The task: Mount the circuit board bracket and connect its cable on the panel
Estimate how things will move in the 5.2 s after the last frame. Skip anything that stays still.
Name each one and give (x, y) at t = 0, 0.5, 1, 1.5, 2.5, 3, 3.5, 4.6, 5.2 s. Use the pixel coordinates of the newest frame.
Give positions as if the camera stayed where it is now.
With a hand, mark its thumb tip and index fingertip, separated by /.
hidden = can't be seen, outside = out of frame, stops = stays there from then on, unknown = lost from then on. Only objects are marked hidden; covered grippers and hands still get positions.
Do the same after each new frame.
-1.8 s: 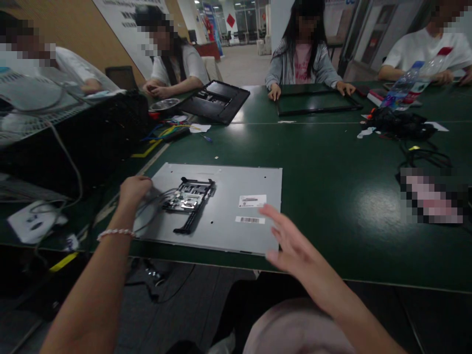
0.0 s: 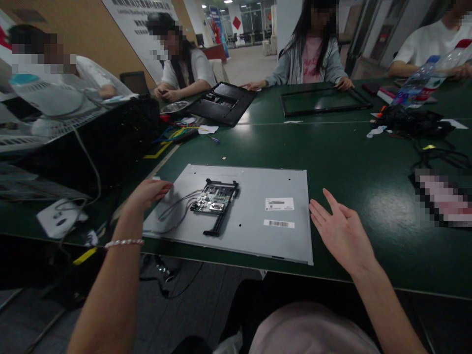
grey metal display panel: (237, 209) (249, 211) (272, 210) (300, 208) (320, 211) (322, 210) (322, 210) (326, 209) (326, 209)
black bracket with green circuit board and cable: (214, 202) (225, 202) (249, 201) (276, 199) (300, 202) (302, 202) (306, 200) (326, 208) (339, 206)
left hand: (173, 187)/(172, 186) (176, 188)/(178, 184) (197, 186)/(197, 182) (227, 184)/(225, 181) (251, 187)/(247, 183) (253, 188)/(249, 183) (271, 191)/(266, 176) (315, 225)/(327, 182) (330, 222)/(338, 179)
right hand: (338, 204)/(325, 190) (356, 209)/(342, 194) (391, 210)/(377, 191) (424, 207)/(422, 190) (429, 210)/(445, 193) unknown

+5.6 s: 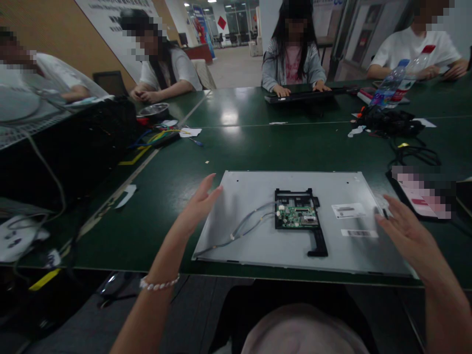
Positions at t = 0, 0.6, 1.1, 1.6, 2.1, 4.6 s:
black bracket with green circuit board and cable: (296, 212) (296, 212) (296, 212) (294, 216) (293, 216) (284, 220)
left hand: (224, 189)/(218, 175) (212, 202)/(210, 189) (270, 234)/(268, 200) (276, 231)/(279, 208) (276, 233)/(278, 208) (110, 198)/(112, 200)

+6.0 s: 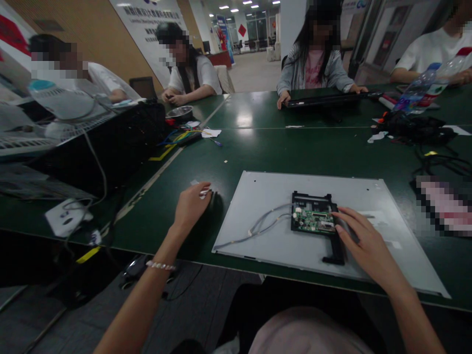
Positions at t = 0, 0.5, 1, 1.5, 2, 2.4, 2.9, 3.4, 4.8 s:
long white tape strip: (201, 191) (207, 187) (240, 189) (248, 191) (248, 192) (248, 188) (257, 194) stops
small white tape piece: hidden hidden hidden hidden hidden (250, 198) (280, 193) (310, 188) (308, 188)
left hand: (209, 192)/(211, 185) (210, 194)/(211, 195) (240, 202)/(243, 204) (249, 204)/(252, 203) (249, 204)/(252, 205) (254, 197)/(256, 197) (309, 194)/(310, 196) (314, 191)/(313, 194) (312, 189)/(314, 190)
right hand: (339, 229)/(333, 216) (339, 227)/(333, 214) (341, 226)/(336, 213) (343, 224)/(337, 211) (342, 225)/(337, 212) (348, 225)/(341, 212) (354, 226)/(347, 213) (353, 220)/(346, 207) (347, 226)/(344, 209)

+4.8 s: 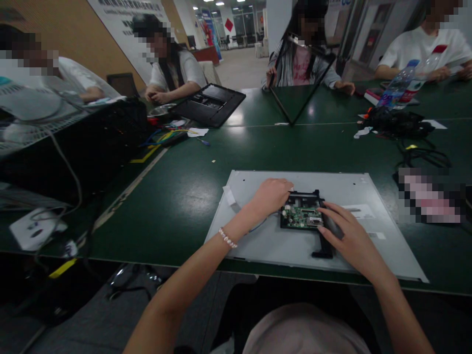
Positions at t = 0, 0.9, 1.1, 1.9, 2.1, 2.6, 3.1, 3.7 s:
long white tape strip: (231, 198) (224, 197) (234, 205) (239, 220) (239, 221) (239, 221) (240, 217) (242, 217)
left hand: (287, 191)/(290, 192) (226, 207)/(231, 207) (231, 216)/(237, 216) (234, 237)/(236, 224) (233, 236)/(236, 226) (233, 234)/(239, 219) (235, 228)/(244, 217) (243, 221)/(243, 209)
right hand: (321, 229)/(318, 211) (325, 225)/(319, 211) (321, 228)/(316, 215) (253, 240)/(242, 233) (249, 241)/(244, 240) (250, 236)/(243, 234) (248, 240)/(240, 236) (241, 270)/(244, 236)

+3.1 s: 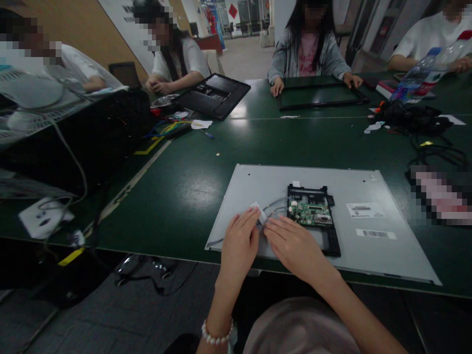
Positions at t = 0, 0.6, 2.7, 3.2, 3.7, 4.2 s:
grey metal display panel: (313, 215) (313, 215) (313, 215) (311, 213) (301, 211) (286, 208)
black bracket with green circuit board and cable: (309, 209) (309, 209) (309, 209) (311, 208) (303, 206) (286, 202)
long white tape strip: (260, 213) (262, 213) (271, 213) (267, 212) (260, 210) (245, 208)
small white tape piece: (296, 184) (296, 184) (296, 184) (298, 181) (291, 180) (277, 178)
left hand: (254, 225)/(263, 213) (263, 218)/(262, 204) (263, 219)/(259, 200) (242, 216)/(234, 198) (240, 216)/(230, 197) (301, 232)/(306, 210)
right hand: (271, 240)/(261, 234) (264, 274)/(265, 235) (425, 220)/(427, 203) (435, 215)/(427, 201) (427, 211)/(415, 198) (400, 210)/(390, 195)

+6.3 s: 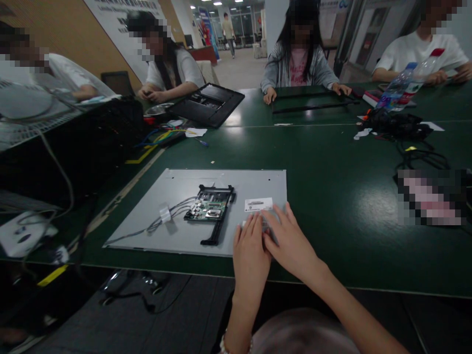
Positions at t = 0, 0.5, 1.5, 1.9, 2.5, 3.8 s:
grey metal display panel: (213, 209) (202, 212) stops
black bracket with green circuit board and cable: (209, 206) (207, 205) (169, 213) (142, 206) (134, 196) (154, 211)
long white tape strip: (165, 213) (146, 217) (146, 217) (100, 221) (66, 215) (46, 217)
small white tape piece: (209, 185) (192, 187) (192, 187) hidden hidden hidden
left hand: (259, 237)/(263, 217) (254, 236)/(260, 216) (184, 231)/(168, 232) (159, 223)/(151, 232) (146, 215)/(135, 224) unknown
right hand: (267, 233)/(261, 214) (261, 233)/(257, 214) (225, 246)/(229, 224) (221, 250)/(224, 227) stops

